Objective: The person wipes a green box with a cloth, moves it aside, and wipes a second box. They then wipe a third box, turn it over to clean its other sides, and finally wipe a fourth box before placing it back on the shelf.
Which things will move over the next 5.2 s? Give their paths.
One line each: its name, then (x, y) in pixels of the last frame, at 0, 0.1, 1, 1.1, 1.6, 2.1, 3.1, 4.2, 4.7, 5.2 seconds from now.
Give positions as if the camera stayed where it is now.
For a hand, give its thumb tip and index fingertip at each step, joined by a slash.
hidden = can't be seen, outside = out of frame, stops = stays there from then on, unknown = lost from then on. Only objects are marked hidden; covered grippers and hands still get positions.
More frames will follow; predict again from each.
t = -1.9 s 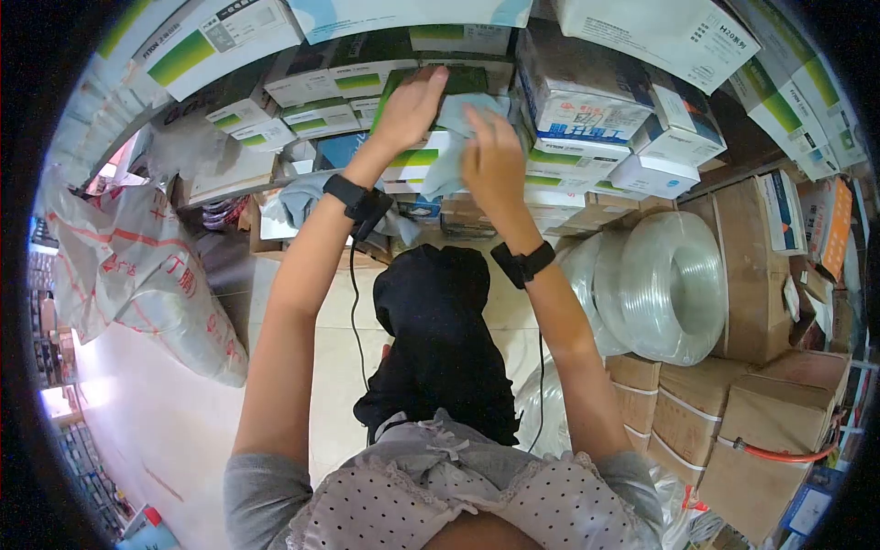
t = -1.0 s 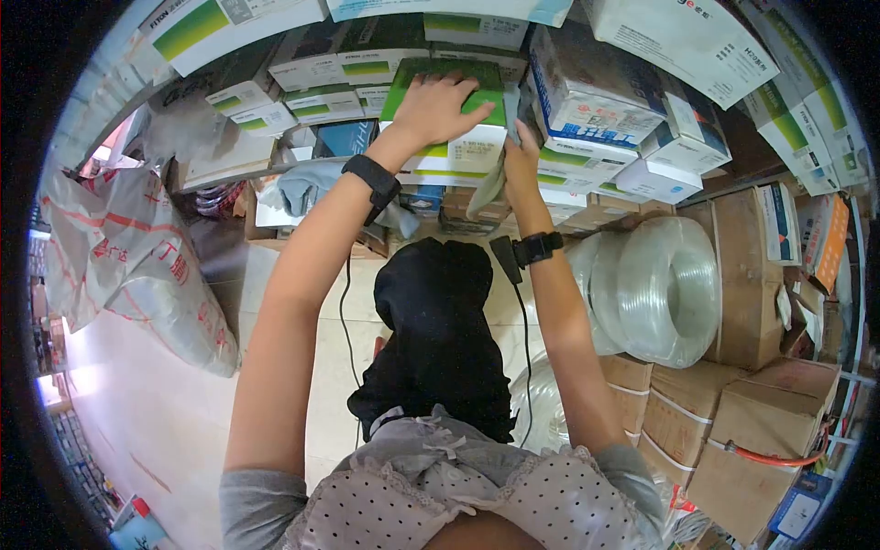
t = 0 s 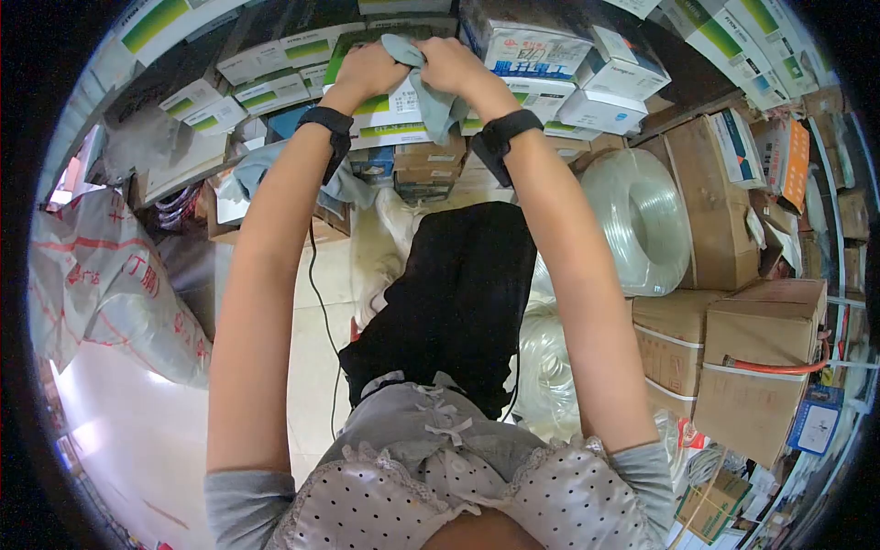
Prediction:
light blue-gray cloth: (429, 89) (430, 89) (433, 98) (434, 103) (434, 112) (433, 106) (437, 62) (431, 58) (417, 52) (402, 48)
left hand: (406, 62)/(398, 56) (403, 64)/(397, 55) (406, 55)/(395, 34) (405, 62)/(394, 44) (407, 72)/(398, 49) (408, 70)/(399, 47) (409, 54)/(397, 29) (395, 42)/(378, 27) (414, 48)/(377, 21) (399, 53)/(392, 37)
right hand: (424, 66)/(406, 46) (420, 66)/(412, 55) (413, 53)/(421, 55) (414, 58)/(422, 60) (416, 62)/(419, 63) (420, 60)/(419, 56) (422, 39)/(418, 28) (394, 37)/(397, 33) (401, 50)/(397, 45) (402, 46)/(415, 25)

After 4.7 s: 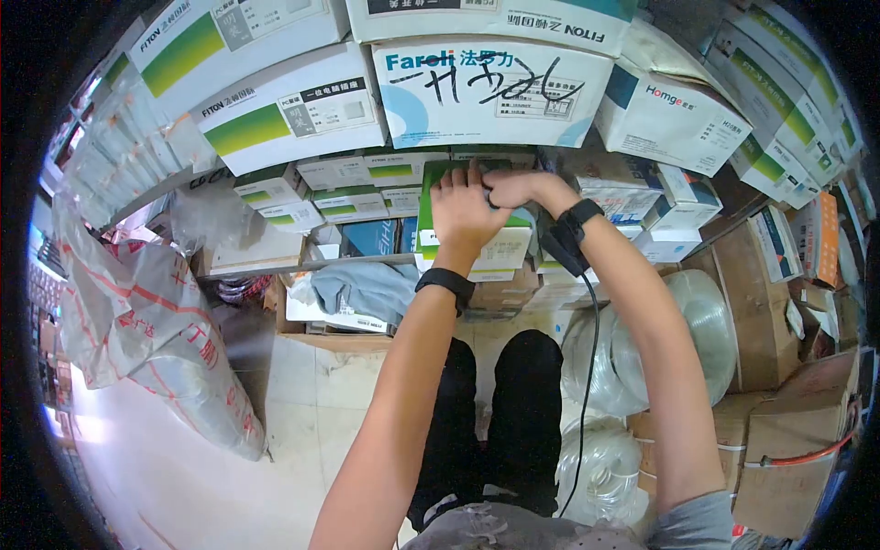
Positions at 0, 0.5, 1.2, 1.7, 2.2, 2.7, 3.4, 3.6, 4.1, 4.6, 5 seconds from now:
light blue-gray cloth: (506, 201) (495, 199) (476, 178) (467, 216) (443, 185) (428, 222) (451, 172) (453, 172) (497, 200) (495, 203) (493, 210)
left hand: (505, 200)/(469, 164) (492, 203)/(482, 181) (446, 176)/(442, 169) (448, 232)/(440, 210) (414, 188)/(422, 186) (417, 242)/(412, 227) (448, 176)/(443, 163) (447, 174)/(440, 168) (479, 198)/(473, 190) stops
right hand: (493, 199)/(486, 189) (498, 202)/(508, 177) (479, 266)/(491, 201) (477, 268)/(494, 203) (478, 271)/(494, 206) (475, 271)/(491, 209) (467, 245)/(491, 214) (469, 245)/(493, 216) (469, 248)/(496, 219) (495, 227)/(522, 193) (480, 232)/(502, 207)

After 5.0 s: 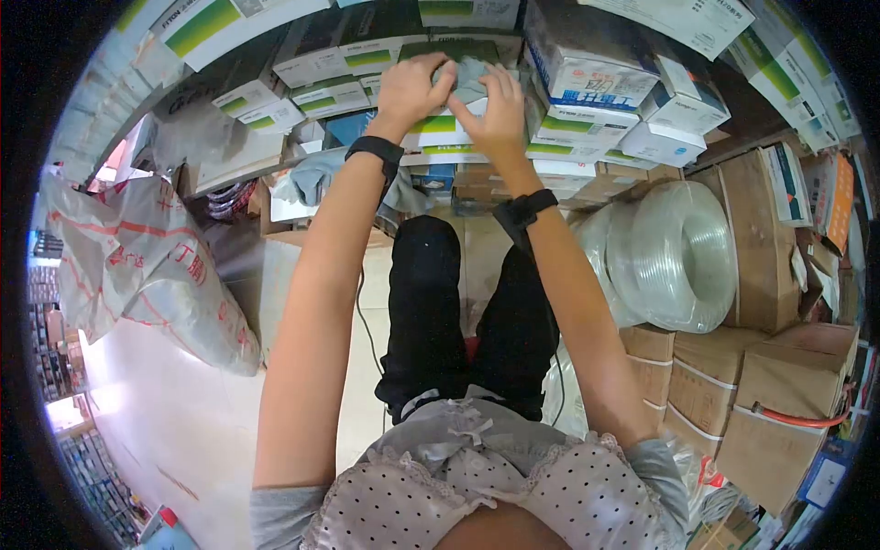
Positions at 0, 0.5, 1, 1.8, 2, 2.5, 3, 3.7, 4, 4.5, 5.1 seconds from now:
light blue-gray cloth: (466, 78) (474, 79) (473, 78) (464, 89) (454, 130) (465, 128) (475, 127) (446, 241) (492, 195) (511, 125) (521, 107)
left hand: (454, 67)/(445, 62) (453, 67)/(439, 62) (450, 67)/(439, 62) (433, 48)/(422, 54) (436, 55)/(425, 58) (437, 59)/(430, 55) (436, 60)/(428, 61) stops
right hand: (451, 100)/(477, 76) (459, 137)/(495, 92) (470, 130)/(496, 92) (460, 105)/(473, 89) (456, 159)/(456, 147) (478, 132)/(474, 119) (485, 140)/(490, 121) (467, 249)/(455, 240) (500, 210)/(499, 191) (504, 129)/(521, 112) (517, 118)/(519, 95)

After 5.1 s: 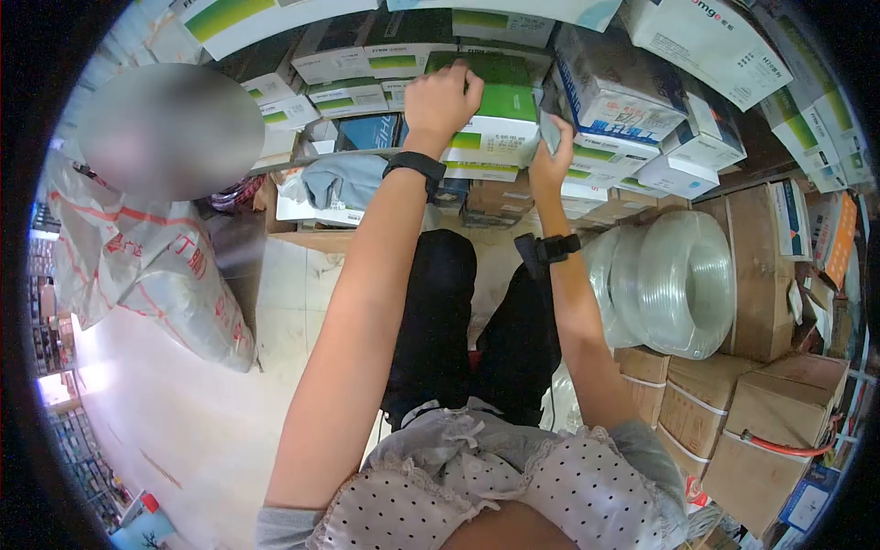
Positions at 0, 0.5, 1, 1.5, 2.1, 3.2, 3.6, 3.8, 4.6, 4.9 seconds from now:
light blue-gray cloth: (549, 132) (501, 114) (506, 76) (507, 98) (496, 92) (482, 75) (476, 106) (478, 116) (535, 166) (516, 172)
left hand: (472, 74)/(461, 77) (471, 74)/(460, 78) (472, 74)/(463, 75) (470, 75)/(460, 74) (471, 74)/(461, 76) (472, 73)/(457, 76) (452, 94)/(423, 85) (450, 105)/(418, 100) (451, 96)/(419, 94) (441, 70)/(415, 68)
right hand: (543, 143)/(549, 119) (510, 126)/(494, 98) (512, 85)/(507, 61) (507, 97)/(499, 77) (502, 101)/(501, 76) (469, 77)/(480, 70) (485, 116)/(481, 91) (486, 126)/(482, 100) (542, 147)/(561, 126) (520, 164)/(530, 139)

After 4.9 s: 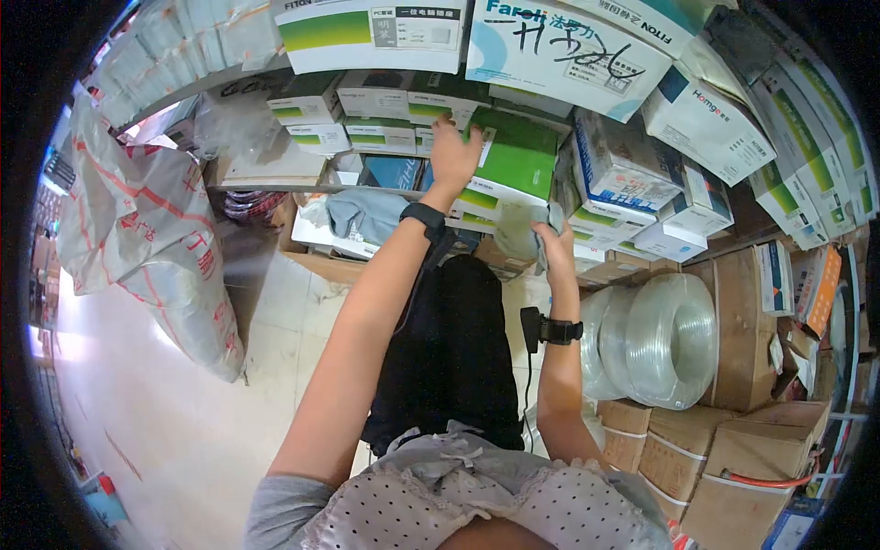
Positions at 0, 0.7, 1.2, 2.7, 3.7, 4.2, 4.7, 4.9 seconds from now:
light blue-gray cloth: (531, 230) (528, 223) (472, 186) (439, 127) (509, 240) (478, 234) (294, 131) (278, 116)
green and white box: (507, 165) (504, 158) (427, 125) (398, 105) (363, 79) stops
green and white box: (476, 221) (476, 221) (476, 221) (476, 221) (480, 193) (446, 190) (243, 121) (238, 111)
left hand: (478, 129)/(455, 123) (467, 164)/(465, 150) (373, 134)/(373, 107) (349, 80)/(343, 84) (441, 188)/(444, 188) (406, 191)/(420, 198) (237, 145)/(254, 134) (252, 104)/(268, 98)
right hand: (536, 223)/(546, 201) (518, 212)/(533, 189) (450, 179)/(480, 135) (438, 113)/(455, 94) (517, 220)/(520, 214) (484, 209)/(493, 204) (278, 108)/(316, 82) (257, 109)/(282, 85)

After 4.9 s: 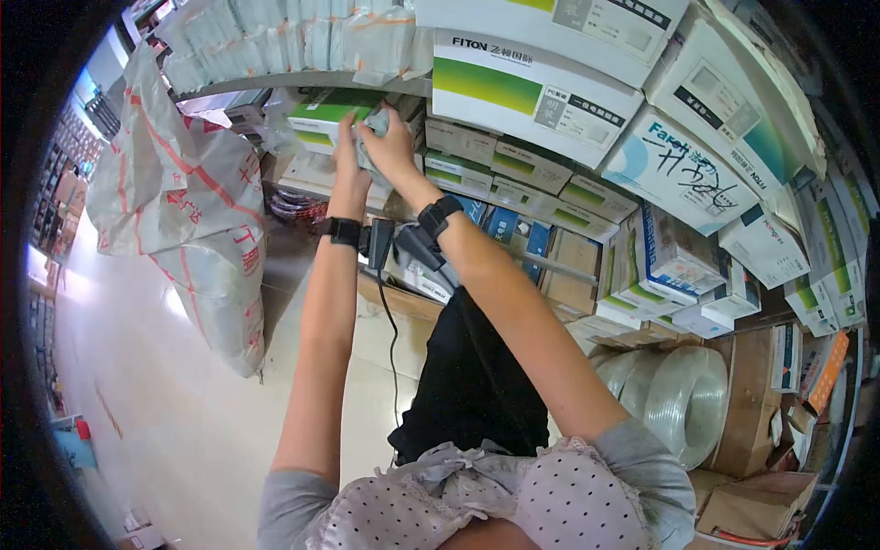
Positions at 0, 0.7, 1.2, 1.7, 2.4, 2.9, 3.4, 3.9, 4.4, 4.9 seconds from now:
light blue-gray cloth: (375, 137) (454, 201) (533, 214) (551, 223) (542, 261) (556, 238) (572, 212) (559, 232) (553, 248) (549, 255)
green and white box: (334, 121) (373, 103) (394, 104) stops
left hand: (348, 117)/(362, 113) (407, 92)/(380, 92) (492, 153)/(480, 140) (518, 179)/(522, 154) (523, 188)/(529, 156) (512, 147)/(515, 125) (512, 155)/(521, 142) (510, 171)/(521, 141) (511, 195)/(520, 154) (510, 170)/(477, 164)
right hand: (356, 125)/(383, 105) (463, 168)/(472, 160) (553, 191)/(578, 180) (556, 195)/(564, 183) (550, 252)/(554, 237) (585, 162)/(586, 150) (586, 186)/(579, 161) (566, 180)/(565, 157) (566, 205)/(565, 171) (563, 220)/(563, 186)

